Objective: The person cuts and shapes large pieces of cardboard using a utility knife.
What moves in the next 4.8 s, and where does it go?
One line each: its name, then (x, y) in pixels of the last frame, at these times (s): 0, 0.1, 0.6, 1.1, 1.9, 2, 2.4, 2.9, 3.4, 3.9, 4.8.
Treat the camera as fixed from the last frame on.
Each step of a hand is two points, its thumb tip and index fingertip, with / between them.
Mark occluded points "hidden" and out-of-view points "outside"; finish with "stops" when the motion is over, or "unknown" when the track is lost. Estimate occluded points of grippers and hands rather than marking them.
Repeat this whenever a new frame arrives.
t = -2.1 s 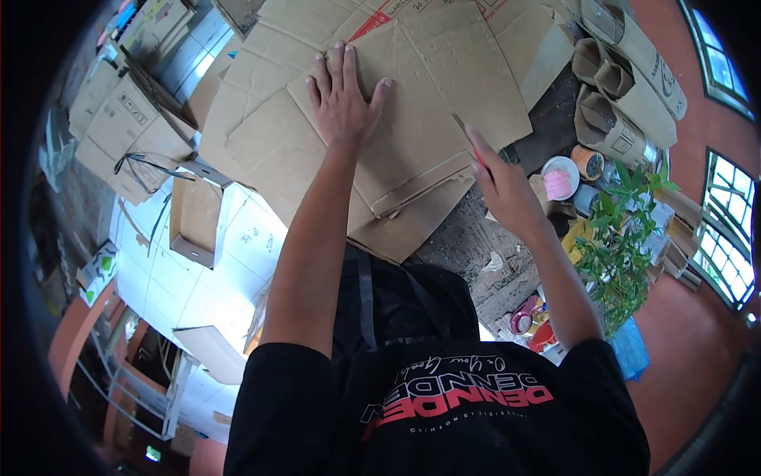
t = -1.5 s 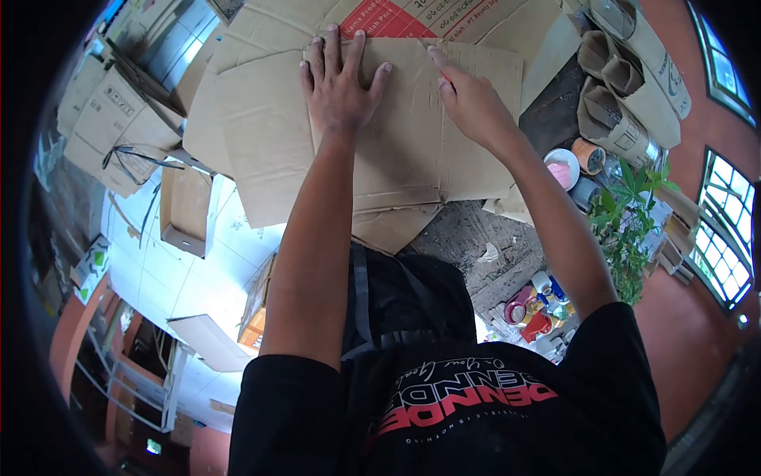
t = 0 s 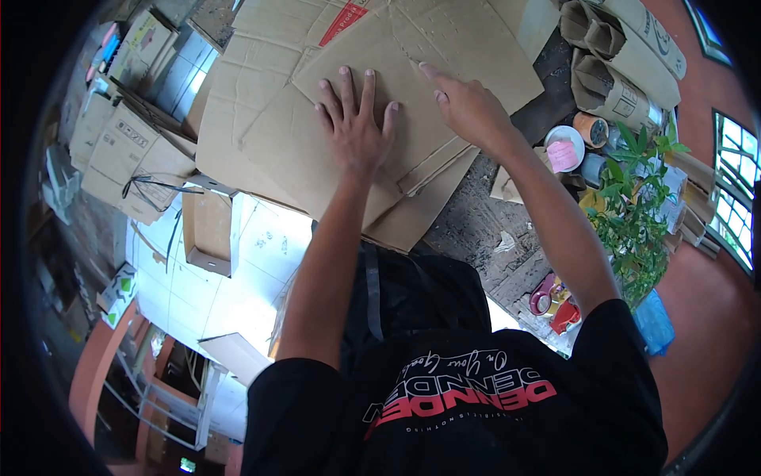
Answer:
red utility knife: (427, 75) (428, 76) (485, 149) (383, 33) (488, 169) (486, 140) (497, 172) (386, 31) (489, 162) (403, 67) (445, 128)
right hand: (439, 95)/(428, 67) (440, 95)/(426, 67) (496, 173)/(485, 143) (394, 51)/(384, 25) (499, 190)/(488, 159) (499, 165)/(488, 132) (509, 193)/(499, 165) (400, 45)/(385, 23) (503, 184)/(492, 153) (416, 93)/(408, 56) (462, 154)/(448, 124)

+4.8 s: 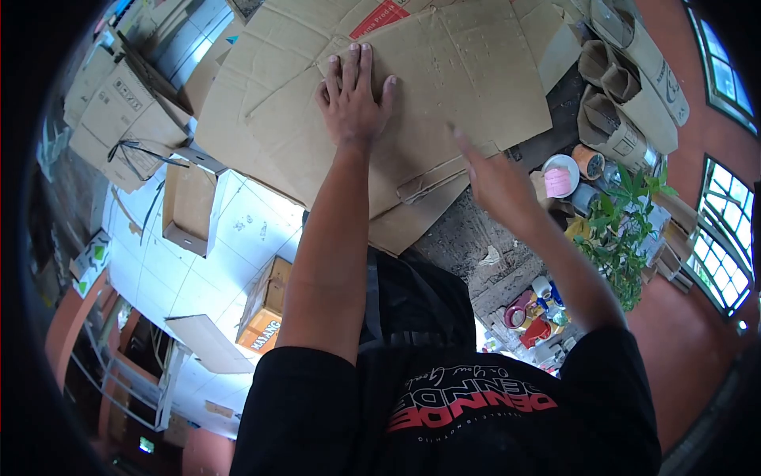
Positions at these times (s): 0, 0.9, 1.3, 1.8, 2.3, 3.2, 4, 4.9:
red utility knife: (461, 143) (421, 86) (463, 184) (490, 210) (403, 54) (475, 162) (455, 192) (379, 63)
plain brown cardboard sheet: (396, 114) (388, 119) (394, 122) (405, 119) (391, 115) (395, 119) (393, 120) (380, 124)
left hand: (392, 79)/(366, 46) (389, 77)/(371, 50) (390, 77)/(368, 51) (386, 85)/(356, 56) (383, 86)/(353, 57) (375, 85)/(346, 58) (372, 83)/(348, 58) (363, 99)/(338, 68)
right hand: (473, 171)/(464, 139) (429, 110)/(422, 76) (469, 213)/(464, 180) (500, 229)/(492, 197) (412, 78)/(404, 45) (482, 189)/(478, 153) (462, 222)/(458, 188) (386, 88)/(382, 56)

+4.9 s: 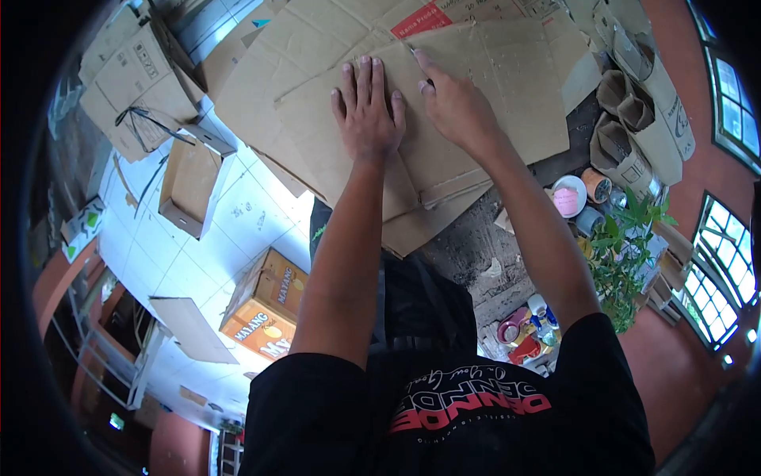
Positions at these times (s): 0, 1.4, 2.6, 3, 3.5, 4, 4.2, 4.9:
red utility knife: (420, 61) (502, 205) (409, 68) (405, 56) (411, 67) (429, 131) (454, 221) (407, 85)
plain brown cardboard sheet: (409, 121) (425, 129) (423, 118) (411, 119) (406, 122) (407, 128) (410, 126) (407, 132)
left hand: (395, 94)/(376, 60) (421, 203)/(400, 144) (405, 154)/(378, 70) (406, 153)/(367, 68) (404, 132)/(370, 65) (404, 130)/(370, 65) (404, 131)/(369, 66) (383, 113)/(368, 80)
right hand: (423, 86)/(422, 55) (496, 206)/(491, 206) (413, 83)/(415, 61) (413, 71)/(410, 52) (419, 83)/(417, 67) (433, 146)/(431, 125) (458, 244)/(461, 217) (411, 100)/(408, 75)

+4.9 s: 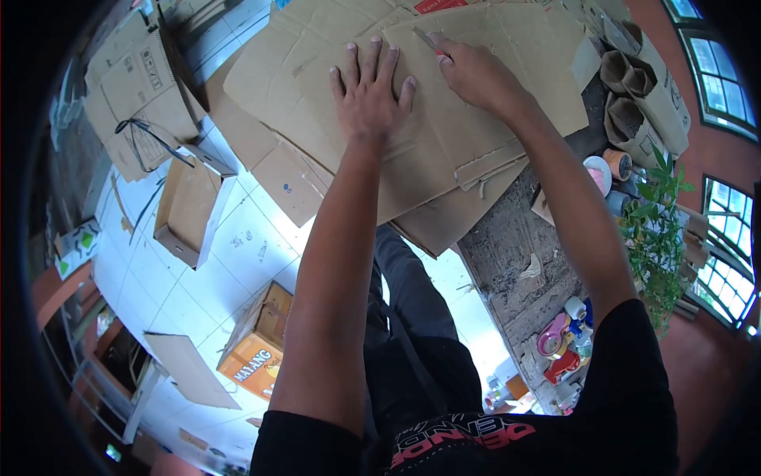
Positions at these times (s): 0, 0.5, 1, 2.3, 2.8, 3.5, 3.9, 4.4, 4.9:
red utility knife: (436, 49) (511, 183) (432, 56) (482, 202) (483, 148) (519, 213) (411, 60) (392, 52) (509, 205)
left hand: (412, 80)/(394, 48) (409, 77)/(391, 47) (405, 79)/(387, 52) (398, 76)/(381, 58) (411, 109)/(360, 57) unknown
right hand: (442, 61)/(436, 42) (524, 203)/(516, 169) (435, 68)/(429, 46) (490, 226)/(488, 194) (493, 166)/(483, 134) (530, 229)/(521, 197) (417, 71)/(407, 50) (402, 60)/(393, 44) (521, 223)/(511, 197)

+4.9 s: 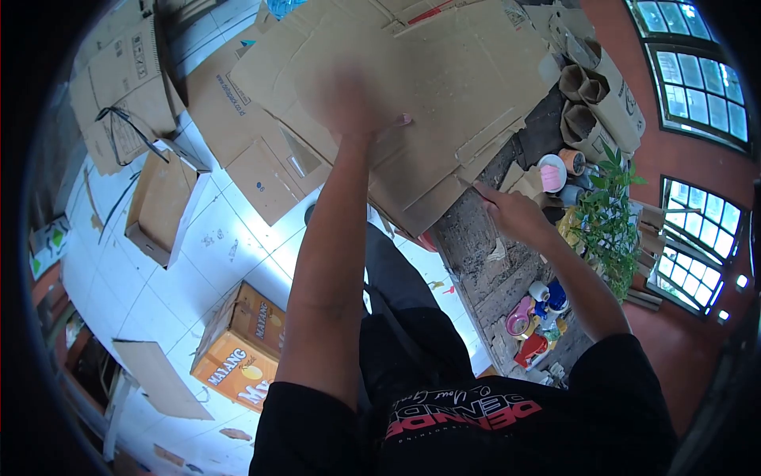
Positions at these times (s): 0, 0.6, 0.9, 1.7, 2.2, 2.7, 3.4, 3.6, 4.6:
red utility knife: (478, 189) (402, 69) (396, 62) (416, 79) (465, 187) (393, 80) (482, 179) (471, 143) (481, 180)
plain brown cardboard sheet: (428, 100) (427, 106) (425, 102) (436, 105) (439, 112) (428, 114) (441, 117) (447, 117) (453, 111)
left hand: (406, 122)/(353, 63) (381, 106)/(348, 64) (396, 115)/(352, 66) (397, 133)/(349, 72) (395, 135)/(348, 73) (400, 137)/(345, 90) (383, 146)/(360, 106) (388, 142)/(372, 107) (400, 155)/(356, 102)
right hand: (489, 204)/(479, 183) (408, 77)/(403, 59) (401, 68)/(396, 51) (424, 90)/(414, 69) (477, 209)/(468, 183) (400, 92)/(393, 70) (487, 194)/(478, 168) (475, 155)/(465, 126) (493, 194)/(480, 170)

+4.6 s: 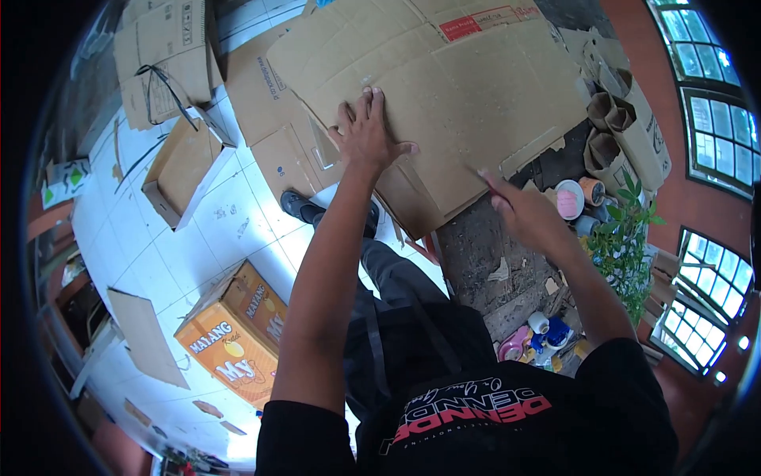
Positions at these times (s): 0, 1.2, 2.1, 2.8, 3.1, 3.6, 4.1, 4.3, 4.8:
red utility knife: (489, 184) (405, 97) (438, 136) (394, 99) (393, 103) (418, 138) (484, 228) (456, 167) (393, 106)
plain brown cardboard sheet: (471, 114) (455, 118) (457, 122) (456, 122) (458, 120) (460, 124) stops
left hand: (413, 151)/(376, 92) (409, 153)/(372, 103) (393, 148)/(372, 105) (396, 148)/(373, 107) (395, 148)/(371, 108) (398, 151)/(375, 111) (397, 148)/(380, 112) (381, 114)/(367, 102) (364, 91)/(359, 90)
right hand: (499, 201)/(490, 175) (412, 110)/(405, 87) (443, 150)/(436, 122) (401, 113)/(395, 90) (402, 125)/(396, 101) (429, 162)/(420, 133) (490, 243)/(483, 215) (462, 183)/(455, 154) (400, 123)/(395, 98)

